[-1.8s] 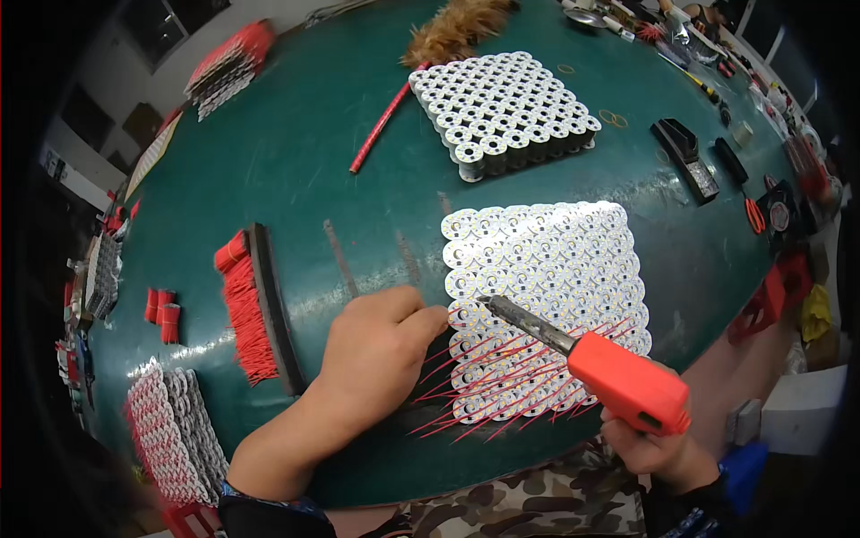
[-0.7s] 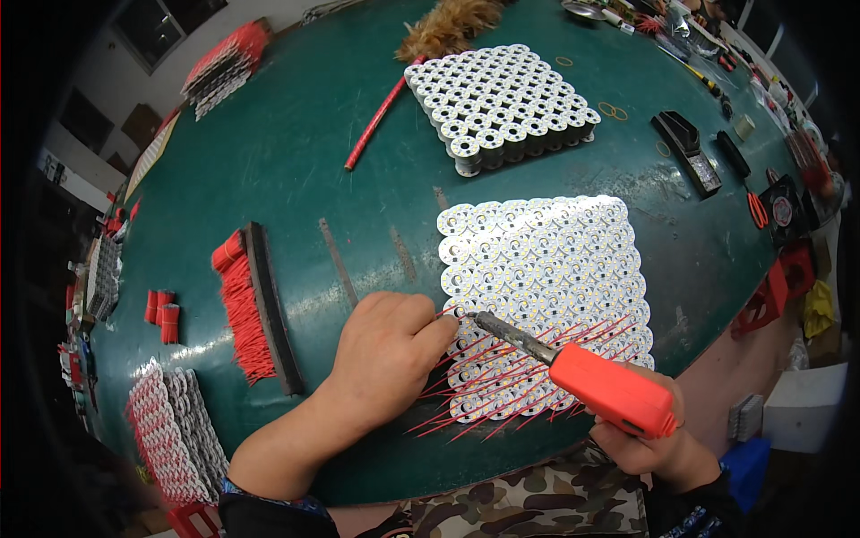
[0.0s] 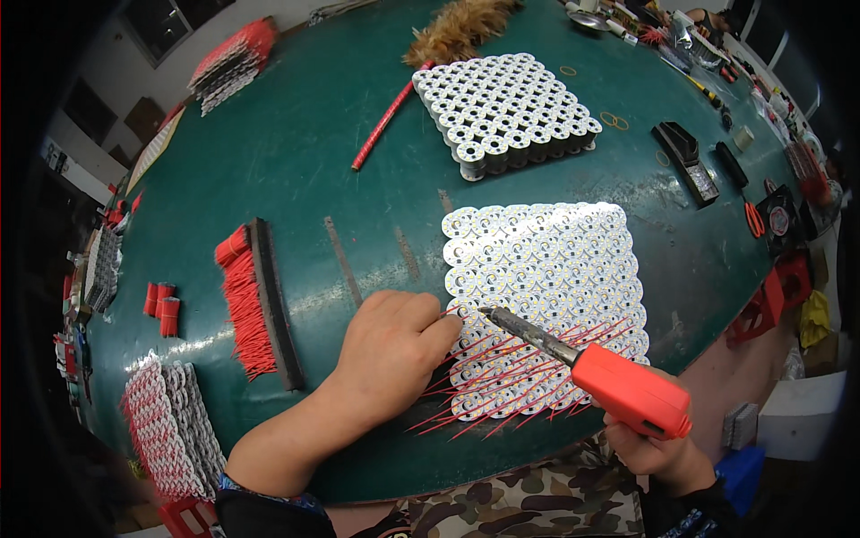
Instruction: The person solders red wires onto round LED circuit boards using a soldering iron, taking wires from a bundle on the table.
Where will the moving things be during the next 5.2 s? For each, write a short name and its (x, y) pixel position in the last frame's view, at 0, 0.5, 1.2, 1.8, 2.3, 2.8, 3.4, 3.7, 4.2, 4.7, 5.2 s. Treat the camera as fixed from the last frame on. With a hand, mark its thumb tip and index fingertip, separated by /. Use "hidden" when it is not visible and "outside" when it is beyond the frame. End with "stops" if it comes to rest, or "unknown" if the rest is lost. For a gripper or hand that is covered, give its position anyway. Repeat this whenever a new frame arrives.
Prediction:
red soldering gun: (609, 377) (634, 365) (631, 377) (628, 377) (619, 381) (621, 384) (625, 383) stops
single red wire: (454, 313) (435, 324) stops
left hand: (440, 337)/(453, 325) (344, 336)/(345, 325) (226, 296)/(225, 278) (236, 267)/(236, 265) (239, 266)/(241, 265) (236, 269)/(241, 266) (229, 271)/(230, 267) (234, 278)/(234, 272) (230, 278)/(232, 276) (221, 274)/(224, 272) (223, 283)/(226, 281)
right hand: (600, 435)/(608, 392) (635, 413)/(632, 389) (634, 424)/(648, 378) (631, 425)/(640, 380) (627, 424)/(636, 386) (628, 429)/(628, 400) (620, 442)/(634, 394) (620, 441)/(633, 393) (623, 439)/(643, 396) stops

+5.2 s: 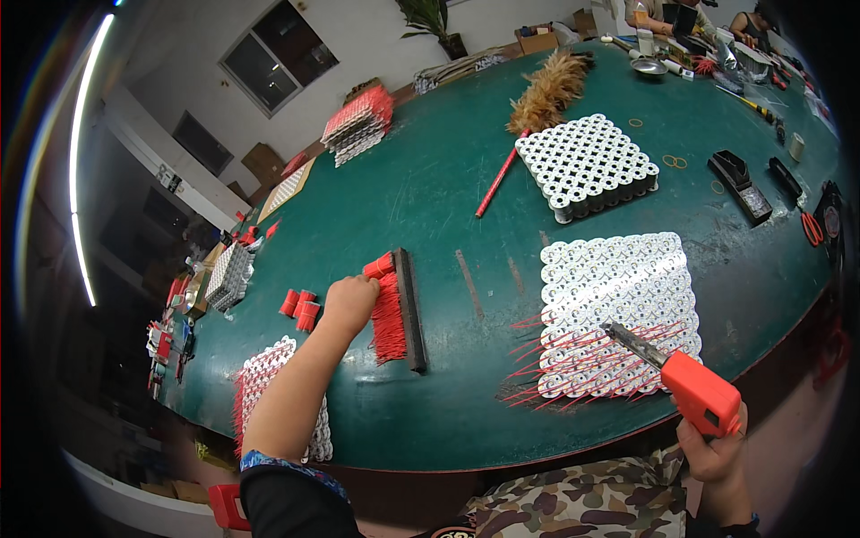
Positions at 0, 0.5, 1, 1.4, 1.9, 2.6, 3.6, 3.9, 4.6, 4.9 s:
small bunch of red wires: hidden hidden hidden hidden hidden hidden hidden (391, 305) (410, 300) (429, 302)
left hand: (364, 294)/(366, 293) (367, 296)/(368, 293) (367, 293)/(369, 292) (363, 295)/(367, 294) (357, 287)/(359, 285) (380, 306)/(382, 303) (385, 312)/(386, 308) (380, 300)/(381, 298) (393, 302)/(393, 299) (431, 297)/(428, 296)

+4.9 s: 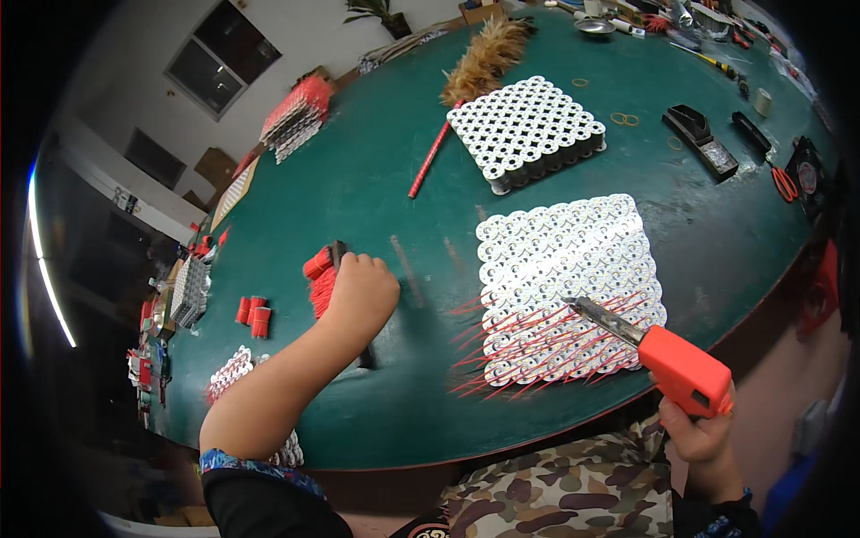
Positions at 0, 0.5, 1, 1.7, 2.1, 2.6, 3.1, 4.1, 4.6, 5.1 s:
red soldering gun: (665, 356) (659, 352) (648, 317) (628, 341) (620, 344) (615, 345) (620, 341) (634, 342) (634, 348) (628, 351)
small bunch of red wires: (371, 293) (406, 292) (498, 290) (517, 303) (515, 304) (514, 304) (516, 304) (515, 303) (521, 308) (522, 307)
left hand: (373, 288)/(370, 286) (385, 306)/(394, 298) (470, 302)/(485, 289) (496, 318)/(507, 300) (496, 319)/(505, 302) (496, 319)/(503, 302) (497, 319)/(505, 303) (495, 317)/(504, 302) (500, 321)/(512, 307) (502, 318)/(513, 305)
right hand: (658, 412)/(676, 365) (652, 409)/(670, 364) (652, 367)/(647, 327) (621, 394)/(624, 356) (614, 394)/(622, 347) (614, 391)/(624, 334) (617, 389)/(619, 346) (628, 397)/(634, 350) (626, 402)/(629, 358) (622, 400)/(626, 355)

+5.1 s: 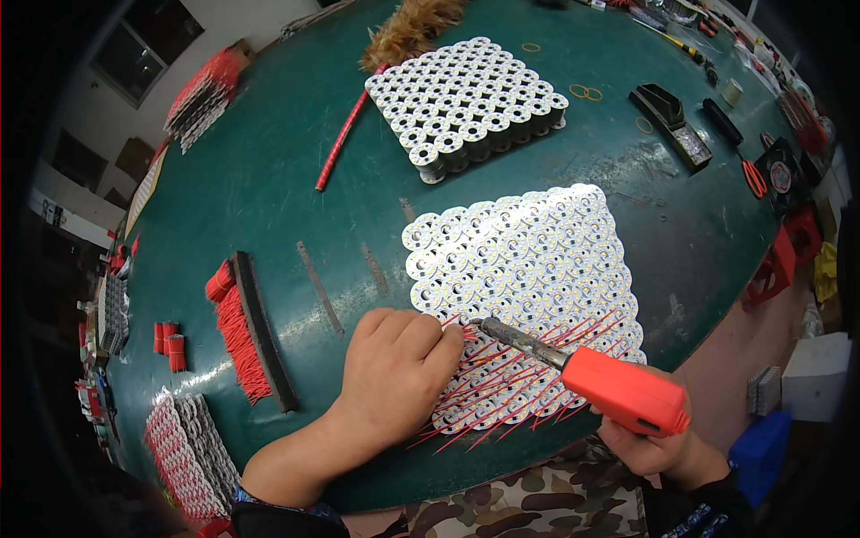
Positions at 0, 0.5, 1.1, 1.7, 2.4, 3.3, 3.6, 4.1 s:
red soldering gun: (602, 381) (611, 387) (630, 377) (608, 374) (608, 376) (630, 379) (621, 383) (616, 386)
small bunch of red wires: (469, 334) (469, 334) (472, 322) (489, 318) (490, 317) (490, 323) (496, 327) (500, 327)
left hand: (445, 348)/(457, 332) (447, 356)/(452, 337) (445, 341)/(453, 322) (466, 339)/(472, 322) (465, 338)/(466, 330) (464, 340)/(473, 321) (473, 344)/(484, 326) (477, 343)/(483, 330)
right hand: (596, 432)/(602, 389) (598, 438)/(610, 391) (616, 430)/(625, 392) (604, 424)/(625, 365) (604, 425)/(625, 366) (620, 425)/(643, 372) (612, 427)/(638, 374) (609, 427)/(635, 370)

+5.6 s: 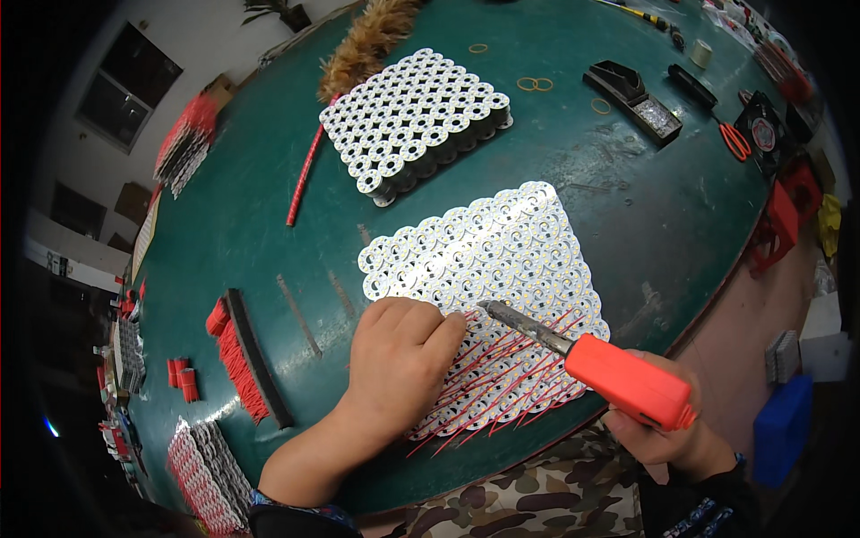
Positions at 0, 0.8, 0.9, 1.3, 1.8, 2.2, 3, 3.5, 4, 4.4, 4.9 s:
red soldering gun: (605, 370) (602, 367) (605, 367) (599, 368) (596, 368) (592, 371) (615, 371) (611, 379) (605, 381) (615, 379) (635, 366)
right hand: (602, 421)/(619, 360) (599, 414)/(618, 355) (601, 414)/(620, 355) (598, 415)/(617, 354) (595, 412)/(612, 353) (595, 412)/(610, 355) (610, 417)/(631, 357) (604, 423)/(625, 364) (602, 423)/(622, 364) (610, 422)/(626, 364) (627, 414)/(646, 359)

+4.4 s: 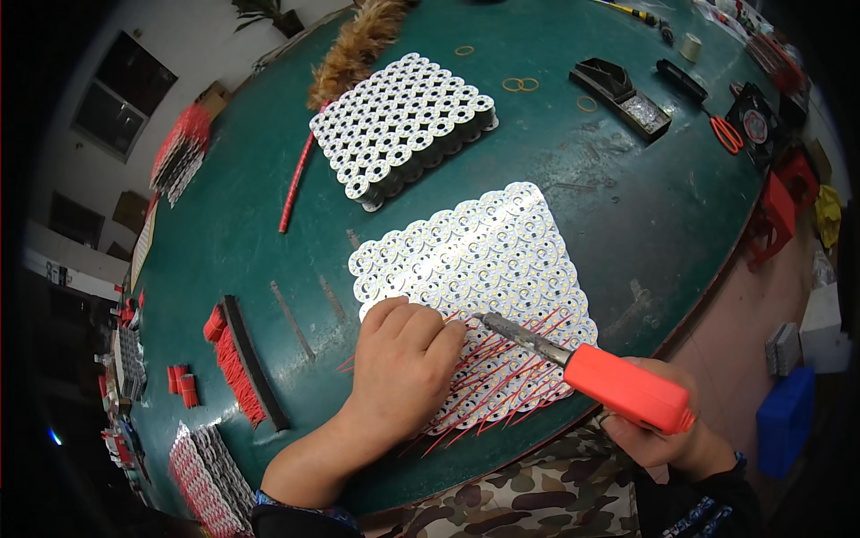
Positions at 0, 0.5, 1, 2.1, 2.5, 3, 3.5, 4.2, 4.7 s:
red soldering gun: (603, 378) (625, 365) (616, 359) (626, 361) (666, 338) (641, 339) (644, 345) (648, 353) (647, 352)
left hand: (445, 342)/(459, 329) (446, 332)/(456, 322) (465, 327)/(476, 316) (461, 329)/(477, 314) (450, 363)/(459, 342) (232, 376)/(230, 368) (244, 386)/(228, 372) (234, 381)/(228, 377) (232, 379)/(232, 381)
right hand: (600, 422)/(613, 363) (619, 413)/(635, 357) (611, 403)/(633, 349) (618, 406)/(634, 350) (661, 390)/(663, 355) (651, 391)/(654, 352) unknown

